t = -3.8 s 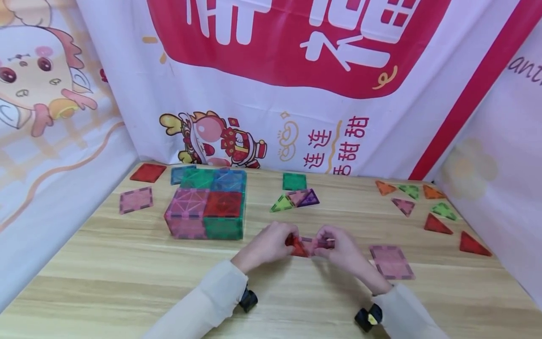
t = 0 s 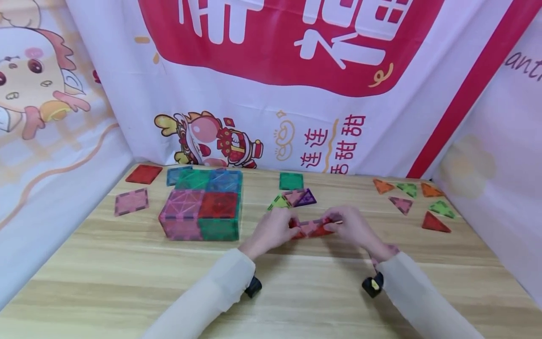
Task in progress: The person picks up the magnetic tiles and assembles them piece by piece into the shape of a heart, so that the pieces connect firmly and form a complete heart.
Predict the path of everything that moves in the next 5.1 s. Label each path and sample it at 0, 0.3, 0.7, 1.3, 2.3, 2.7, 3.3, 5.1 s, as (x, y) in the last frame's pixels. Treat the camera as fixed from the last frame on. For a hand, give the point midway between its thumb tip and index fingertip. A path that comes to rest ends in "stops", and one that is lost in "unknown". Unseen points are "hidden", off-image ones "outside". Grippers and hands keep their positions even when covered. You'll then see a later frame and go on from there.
red triangle tile: (296, 232) (295, 223) (295, 219) (295, 218) (290, 221) stops
pink triangle tile: (308, 228) (306, 218) stops
red triangle tile: (322, 229) (322, 218) (320, 216) (321, 215) hidden hidden (321, 216) (321, 216)
pink triangle tile: (402, 204) (402, 204) (402, 204) (398, 202) (396, 211) (363, 225) (329, 247) (306, 251)
red triangle tile: (434, 223) (434, 223) (434, 223) (434, 223) (434, 223) (434, 223) (434, 223) (422, 225)
left hand: (295, 229) (294, 218) (293, 216) (297, 207) (339, 217) (344, 220) (322, 245) (306, 255)
right hand: (319, 224) (316, 213) (329, 208) (396, 201) (387, 211) (357, 222) (334, 247) (418, 221)

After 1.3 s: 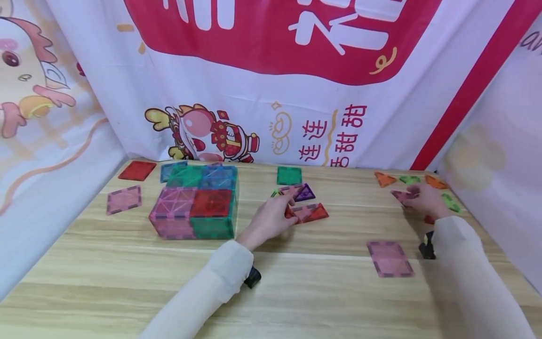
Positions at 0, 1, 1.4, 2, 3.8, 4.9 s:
pink triangle tile: (401, 197) (399, 207) (362, 224) (326, 248) (302, 253) (299, 254)
red triangle tile: (429, 219) (429, 219) (429, 219) (429, 219) (426, 222) (317, 255)
left hand: (294, 204) (337, 215) (343, 218) (319, 245) (303, 255) (301, 254)
right hand: (399, 195) (389, 206) (357, 219) (333, 246) (422, 217) (318, 250)

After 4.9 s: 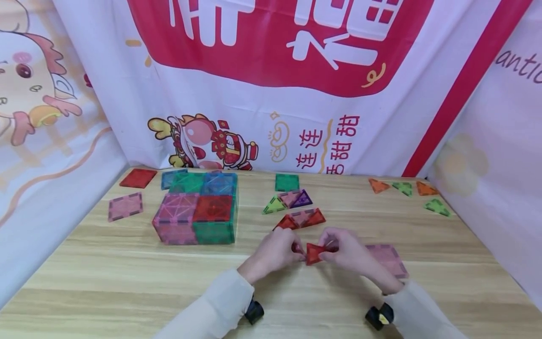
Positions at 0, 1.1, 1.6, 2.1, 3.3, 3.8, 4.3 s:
orange triangle tile: (378, 186) (378, 186) (378, 186) (373, 184) (368, 202) (343, 241) (330, 250)
right hand: (316, 251) (309, 247) (348, 209) (371, 186) (365, 200) (342, 240) (329, 250)

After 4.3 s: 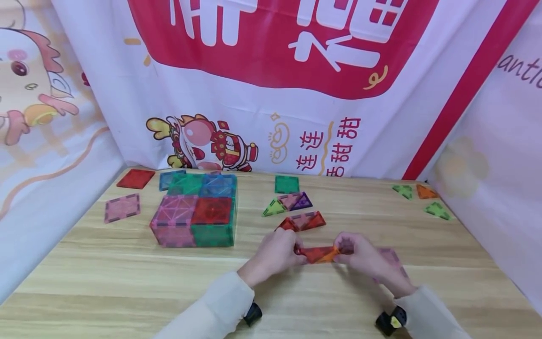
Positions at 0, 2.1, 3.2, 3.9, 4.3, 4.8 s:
red triangle tile: (315, 253) (291, 244) stops
orange triangle tile: (332, 254) (310, 245) stops
lime green triangle tile: (437, 210) (434, 206) (396, 221) (321, 268) (303, 283) (299, 284)
left hand: (302, 256) (279, 245) (279, 246) (293, 250) (292, 278) (287, 282)
right hand: (330, 254) (427, 211) (391, 224) (322, 269) (302, 287) (329, 263)

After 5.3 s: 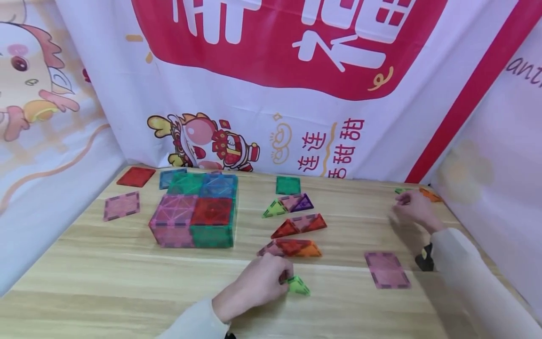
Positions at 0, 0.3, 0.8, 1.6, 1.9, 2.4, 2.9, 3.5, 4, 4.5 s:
lime green triangle tile: (401, 191) (402, 191) (397, 198) (392, 209) (389, 214) (360, 238) (311, 285) (315, 284) (319, 284) (321, 279)
left hand: (285, 285) (285, 285) (284, 285) (284, 286) (283, 286) (283, 284) (281, 283) (297, 281) stops
right hand: (389, 204) (398, 195) (391, 202) (388, 212) (386, 211) (360, 232) (315, 281) (313, 284) (367, 233) (418, 200)

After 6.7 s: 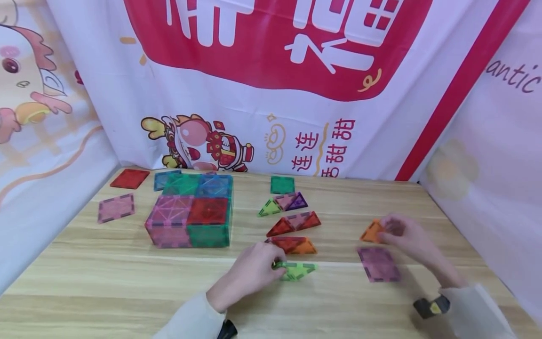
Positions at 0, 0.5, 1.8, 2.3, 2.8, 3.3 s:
orange triangle tile: (373, 233) (325, 274) (319, 277) (319, 275) (316, 276) (313, 276)
pink square tile: (379, 264) (379, 264) (377, 263) (369, 261) (356, 256) (331, 253)
right hand: (373, 232) (327, 273) (369, 262) (362, 261) (345, 256) (318, 253)

